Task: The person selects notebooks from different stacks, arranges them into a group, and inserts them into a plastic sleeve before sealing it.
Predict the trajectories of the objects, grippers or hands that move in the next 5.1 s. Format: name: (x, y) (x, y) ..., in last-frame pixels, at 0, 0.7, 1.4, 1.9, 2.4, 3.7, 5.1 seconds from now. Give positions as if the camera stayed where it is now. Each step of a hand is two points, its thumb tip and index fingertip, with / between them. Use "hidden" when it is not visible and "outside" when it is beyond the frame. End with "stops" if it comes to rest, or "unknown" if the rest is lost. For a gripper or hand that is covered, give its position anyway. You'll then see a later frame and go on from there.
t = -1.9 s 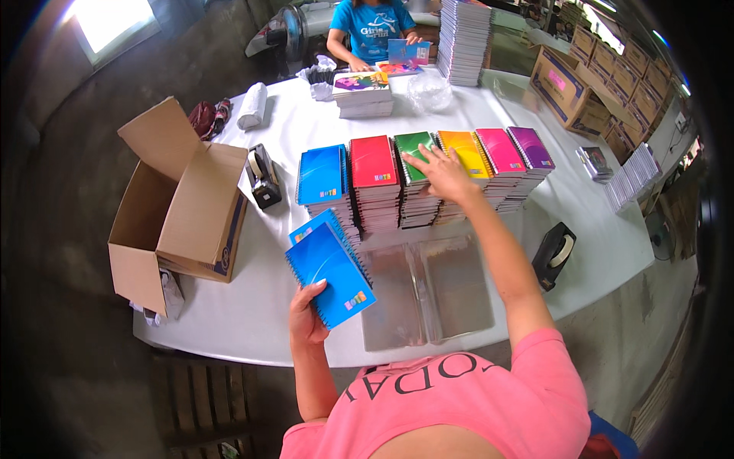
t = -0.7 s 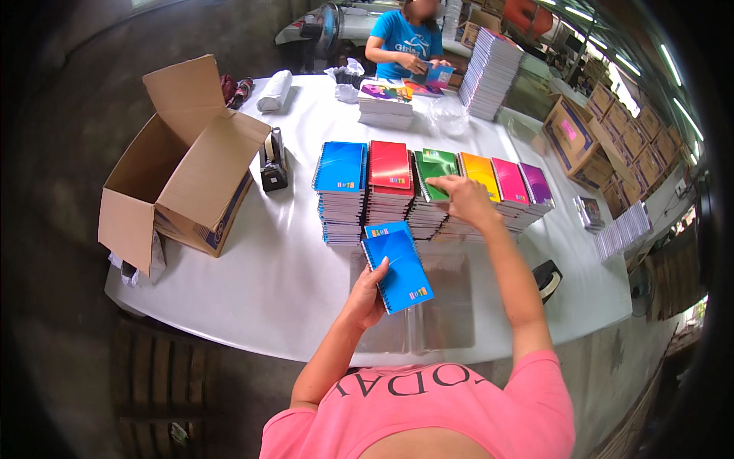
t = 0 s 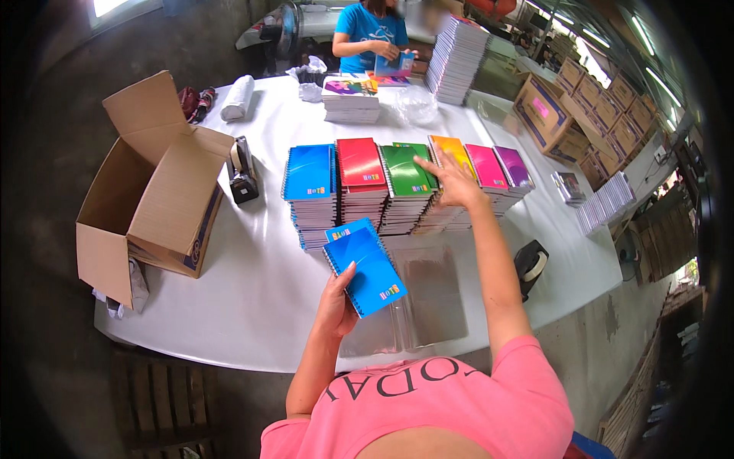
bunch of spiral notebooks with blue cover: (365, 270) (393, 255) (406, 265) (405, 250) (404, 271) (359, 274) (416, 290)
pair of green spiral notebooks: (406, 170) (406, 170) (406, 170) (406, 170) (406, 170) (409, 169) (426, 296)
pair of yellow spiral notebooks: (452, 155) (469, 154) (436, 265) (434, 250) (461, 258) (393, 274) (481, 264)
pair of pink spiral notebooks: (486, 166) (482, 170) (478, 174) (481, 204) (411, 272) (361, 274) (433, 243)
left hand: (350, 263)/(359, 257) (370, 243)/(391, 240) (402, 275)/(412, 260) (390, 252)/(413, 241) (386, 291)/(402, 262) (349, 285)/(361, 259) (391, 295)/(417, 270)
right hand: (437, 208)/(420, 149) (470, 176)/(472, 159) (494, 191)/(477, 168) (477, 217)/(485, 190) (515, 214)/(518, 174) (420, 183)/(416, 161) (518, 190)/(514, 171)

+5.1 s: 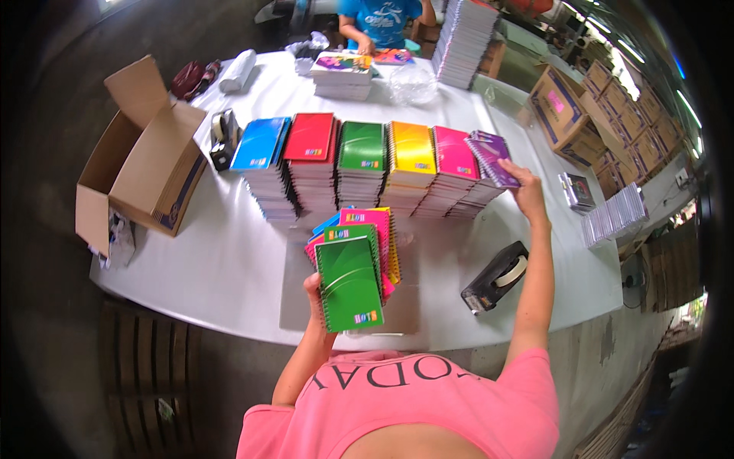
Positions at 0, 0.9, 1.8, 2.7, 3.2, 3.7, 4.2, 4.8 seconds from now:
bunch of spiral notebooks with blue cover: (351, 273) (332, 310) (347, 294) (349, 273) stops
pair of pink spiral notebooks: (367, 224) (376, 267) hidden hidden hidden hidden hidden hidden
pair of purple spiral notebooks: (493, 158) (320, 319) hidden hidden hidden hidden hidden hidden
left hand: (317, 272)/(360, 252) (308, 285)/(339, 281) (353, 312)/(332, 263) (331, 269)/(310, 258) (325, 291)/(305, 271) (322, 294)/(311, 272) (297, 278)/(289, 268) (310, 274)/(296, 274)
right hand: (506, 183)/(502, 161) (353, 324)/(340, 306) (349, 315)/(360, 273) (353, 283)/(354, 277) stops

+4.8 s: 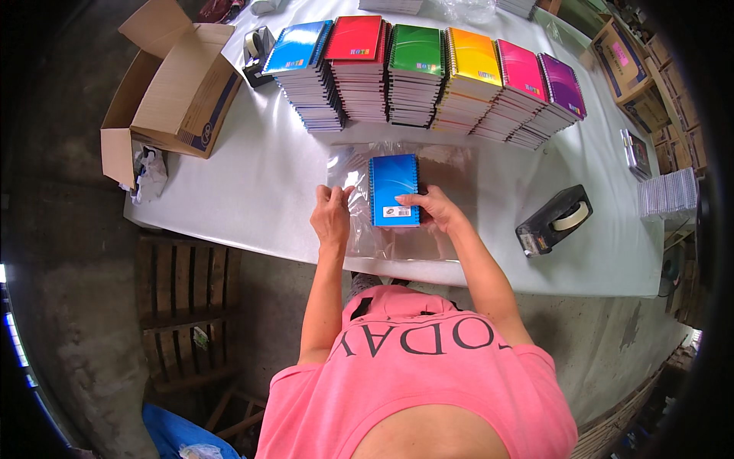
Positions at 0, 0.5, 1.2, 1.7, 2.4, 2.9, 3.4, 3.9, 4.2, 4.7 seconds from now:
bunch of spiral notebooks with blue cover: (395, 190) (396, 191) (394, 191) (394, 191) (398, 184) (404, 192) (406, 192) (410, 191) (406, 194) (396, 203)
clear plastic wrapping sheet: (398, 201) (400, 200) (402, 206) (396, 203) (393, 199) (393, 201) (399, 203) (396, 201) (400, 202) (388, 214)
left hand: (354, 189)/(338, 189) (343, 205)/(323, 185) (362, 220)/(361, 182) (354, 212)/(353, 164) (406, 224)/(401, 160) (393, 201)/(405, 173) (400, 199)/(399, 200) (406, 212)/(432, 197) (400, 206)/(416, 189) (392, 210)/(408, 194)
right hand: (400, 199)/(401, 195) (401, 199)/(401, 196) (400, 198)/(399, 194) (399, 200)/(400, 194) (400, 199)/(433, 170) (411, 193)/(439, 178) (440, 233)/(461, 224) (407, 236)/(406, 224) (443, 193)/(450, 175) (412, 178)/(383, 158)

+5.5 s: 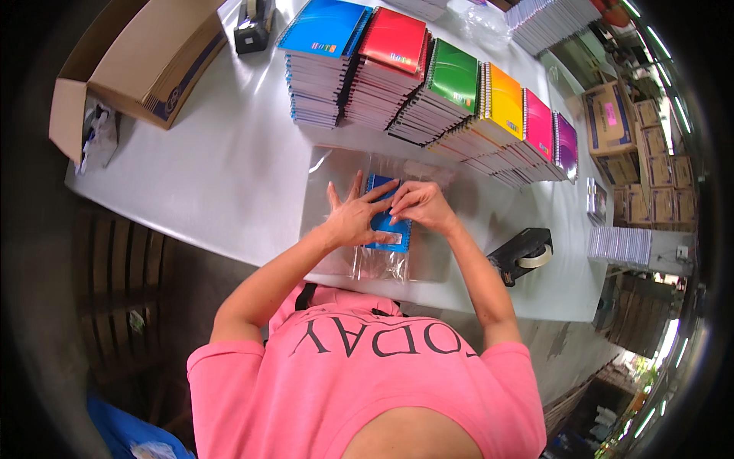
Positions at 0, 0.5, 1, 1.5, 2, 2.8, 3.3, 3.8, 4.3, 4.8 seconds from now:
bunch of spiral notebooks with blue cover: (388, 213) (386, 217) (388, 214) (383, 212) (390, 213) (378, 214) (379, 219) (377, 220) (372, 217) (379, 223)
clear plastic wrapping sheet: (387, 220) (384, 226) (386, 222) (382, 220) (388, 224) (377, 218) (377, 222) (375, 223) (370, 222) (377, 226)
left hand: (391, 244)/(396, 197) (377, 221)/(383, 192) (378, 226)/(387, 192) (378, 225)/(386, 190) (382, 228)/(380, 177) (354, 249)/(343, 200) (333, 234)/(367, 231) (330, 235)/(370, 236) (359, 216)/(389, 196) (348, 253)/(381, 224)
right hand: (396, 219)/(392, 213) (385, 223)/(380, 173) (519, 270)/(511, 270) (441, 246)/(450, 225) (407, 210)/(454, 182) (375, 237)/(419, 210) (372, 260)/(415, 229) (373, 256)/(391, 230) (378, 245)/(378, 226) (376, 247)/(377, 226)

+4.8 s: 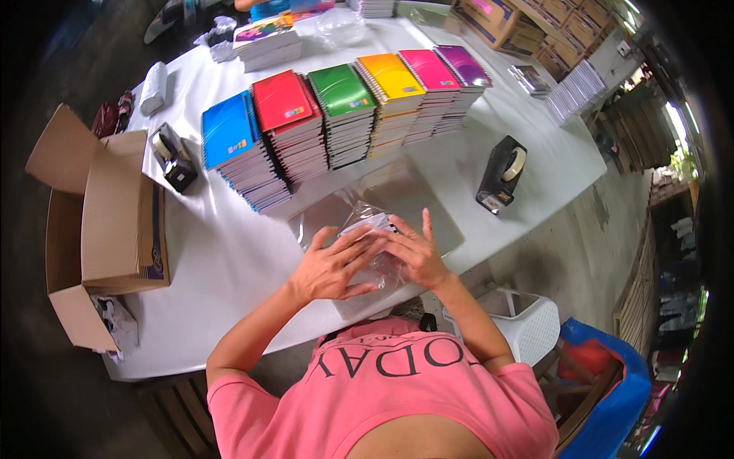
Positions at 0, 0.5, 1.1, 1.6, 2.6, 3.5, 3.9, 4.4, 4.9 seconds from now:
left hand: (368, 278)/(373, 239) (368, 285)/(373, 243) (353, 300)/(375, 258) (363, 276)/(380, 251) (366, 245)/(349, 202) (364, 256)/(370, 243) (363, 259)/(370, 244) (368, 260)/(375, 242) (363, 268)/(368, 239)
right hand: (388, 258)/(375, 243) (510, 182)/(507, 185) (432, 223)/(423, 198) (408, 247)/(382, 202) (375, 231)/(371, 224) (521, 187)/(513, 183) (495, 212)/(488, 210) (470, 210)/(465, 213) (370, 253)/(371, 273)

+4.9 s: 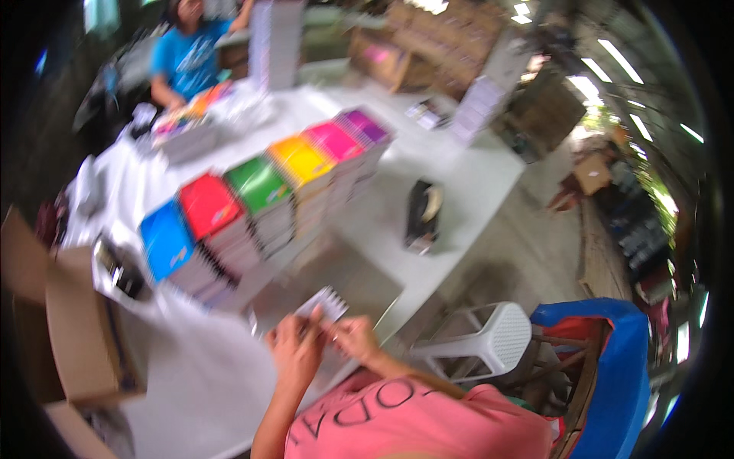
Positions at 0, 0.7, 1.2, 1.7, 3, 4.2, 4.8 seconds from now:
bunch of spiral notebooks with blue cover: (322, 314) (317, 314) (301, 320) (305, 310) (307, 312) (305, 310) (311, 320)
clear plastic wrapping sheet: (322, 314) (317, 314) (303, 319) (306, 313) (310, 316) (305, 310) (309, 316)
left hand: (323, 336)/(320, 310) (316, 342)/(289, 307) (310, 357)/(260, 334) (317, 365)/(296, 326) (293, 355)/(314, 310) (316, 338)/(312, 311) (305, 298)/(280, 278)
right hand: (325, 321)/(331, 338) (328, 328)/(319, 287) (353, 326)/(341, 285) (340, 335)/(319, 317) (433, 218)/(428, 223) (317, 312)/(311, 311) (307, 317)/(299, 286)

